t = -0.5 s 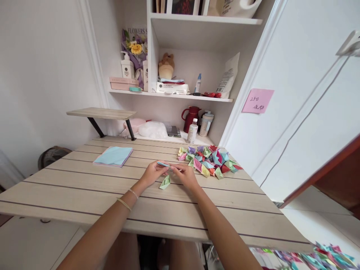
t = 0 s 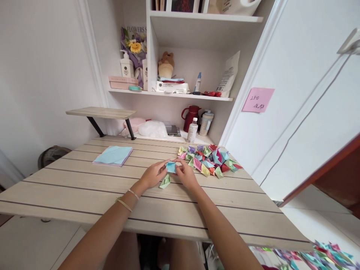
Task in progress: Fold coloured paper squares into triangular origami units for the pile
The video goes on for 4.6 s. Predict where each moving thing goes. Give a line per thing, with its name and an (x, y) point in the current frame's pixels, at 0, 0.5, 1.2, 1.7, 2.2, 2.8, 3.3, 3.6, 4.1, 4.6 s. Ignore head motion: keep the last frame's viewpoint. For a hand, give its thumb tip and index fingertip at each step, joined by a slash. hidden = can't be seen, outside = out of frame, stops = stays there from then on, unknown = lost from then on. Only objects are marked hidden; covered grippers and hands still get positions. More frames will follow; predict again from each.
right hand: (176, 168)/(173, 163) (175, 170)/(174, 165) (172, 171)/(171, 163) (172, 169)/(168, 172) (174, 167)/(168, 173) (174, 167)/(169, 166) (173, 166)/(169, 165) (172, 167)/(167, 168) (174, 170)/(169, 167) (172, 169)/(170, 164)

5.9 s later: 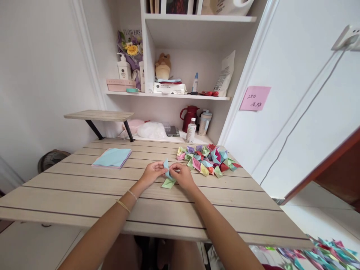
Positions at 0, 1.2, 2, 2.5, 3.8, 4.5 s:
light blue origami paper: (112, 157) (114, 156) (140, 145) (163, 167) (166, 158) (168, 158)
left hand: (168, 170)/(167, 166) (125, 162)/(124, 163) (138, 153)/(137, 150) (157, 162)/(156, 159) (164, 169)/(164, 161) (166, 169)/(168, 165)
right hand: (171, 170)/(169, 171) (183, 163)/(184, 154) (172, 170)/(177, 155) (173, 171)/(172, 169) stops

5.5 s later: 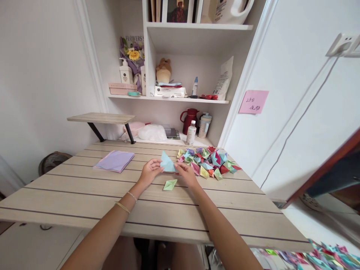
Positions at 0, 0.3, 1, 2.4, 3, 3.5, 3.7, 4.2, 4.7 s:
light blue origami paper: (167, 164) (170, 168) (171, 172) (165, 178) (171, 172) (168, 170) (166, 169) (169, 170) (170, 169)
left hand: (164, 169)/(162, 163) (166, 171)/(164, 162) (167, 173)/(166, 170) (164, 171)/(163, 165) (166, 173)/(166, 169) (167, 175)/(164, 166) (166, 174)/(164, 166) (166, 170)/(166, 171) (166, 170)/(167, 169)
right hand: (176, 166)/(173, 165) (174, 169)/(173, 172) (173, 170)/(173, 168) (173, 177)/(170, 173) (176, 167)/(177, 168) (173, 173)/(171, 165) (172, 172)/(169, 168) stops

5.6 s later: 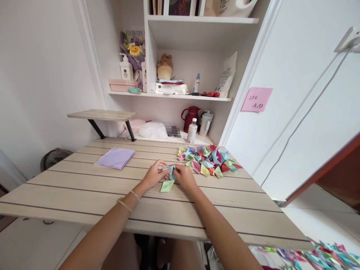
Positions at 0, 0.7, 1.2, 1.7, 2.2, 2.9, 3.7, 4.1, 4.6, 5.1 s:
right hand: (175, 170)/(172, 174) (173, 170)/(169, 164) (173, 169)/(172, 164) (171, 173)/(170, 168) (172, 170)/(172, 167) (171, 172)/(169, 168) (173, 169)/(169, 166) (172, 169)/(168, 170) (175, 168)/(170, 164) (175, 171)/(172, 168)

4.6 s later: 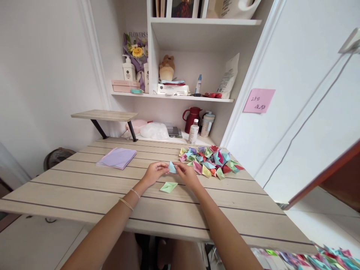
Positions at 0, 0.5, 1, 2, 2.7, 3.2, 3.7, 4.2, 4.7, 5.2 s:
light blue origami paper: (172, 167) (172, 170) (170, 168) (168, 174) (171, 169) (167, 166) (165, 163) (194, 156) stops
lavender origami paper: (118, 157) (118, 157) (118, 157) (118, 157) (118, 157) (118, 157) (118, 157) (118, 157) (117, 156) (166, 161)
left hand: (169, 171)/(168, 169) (169, 168)/(169, 167) (171, 173)/(172, 171) (169, 170)/(170, 174) (170, 170)/(170, 166) (169, 168)/(168, 168) (165, 164)/(166, 163) (133, 160)/(128, 157) (126, 159)/(125, 161) (153, 156)/(153, 157)
right hand: (176, 168)/(171, 164) (177, 171)/(173, 169) (175, 172)/(172, 166) (173, 172)/(172, 174) (175, 170)/(174, 171) (170, 173)/(170, 174) (173, 169)/(172, 167) (192, 161)/(196, 154) (181, 166)/(182, 157) (173, 168)/(170, 167)

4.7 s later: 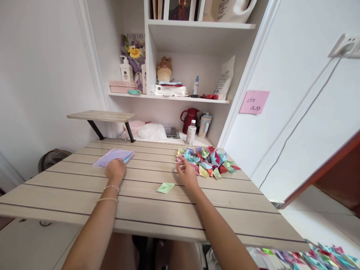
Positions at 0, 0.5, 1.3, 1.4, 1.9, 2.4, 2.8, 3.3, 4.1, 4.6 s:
lavender origami paper: (114, 157) (163, 162) (164, 164) (163, 163) (164, 164) (164, 168) (168, 163) (166, 162) (165, 165) (168, 167)
left hand: (123, 160)/(122, 162) (150, 157)/(150, 158) (151, 159)/(155, 156) (153, 159)/(152, 154) (161, 169)/(162, 167) (163, 171)/(163, 157) (165, 172)/(164, 164) (161, 167)/(165, 168) (168, 175)/(161, 157) (170, 180)/(170, 164)
right hand: (179, 167)/(179, 158) (170, 169)/(167, 168) (177, 169)/(172, 162) (175, 172)/(170, 162) (171, 173)/(168, 170) (169, 174)/(169, 174) (174, 166)/(176, 159) (173, 166)/(172, 170) (169, 171)/(171, 164) (166, 174)/(169, 163)

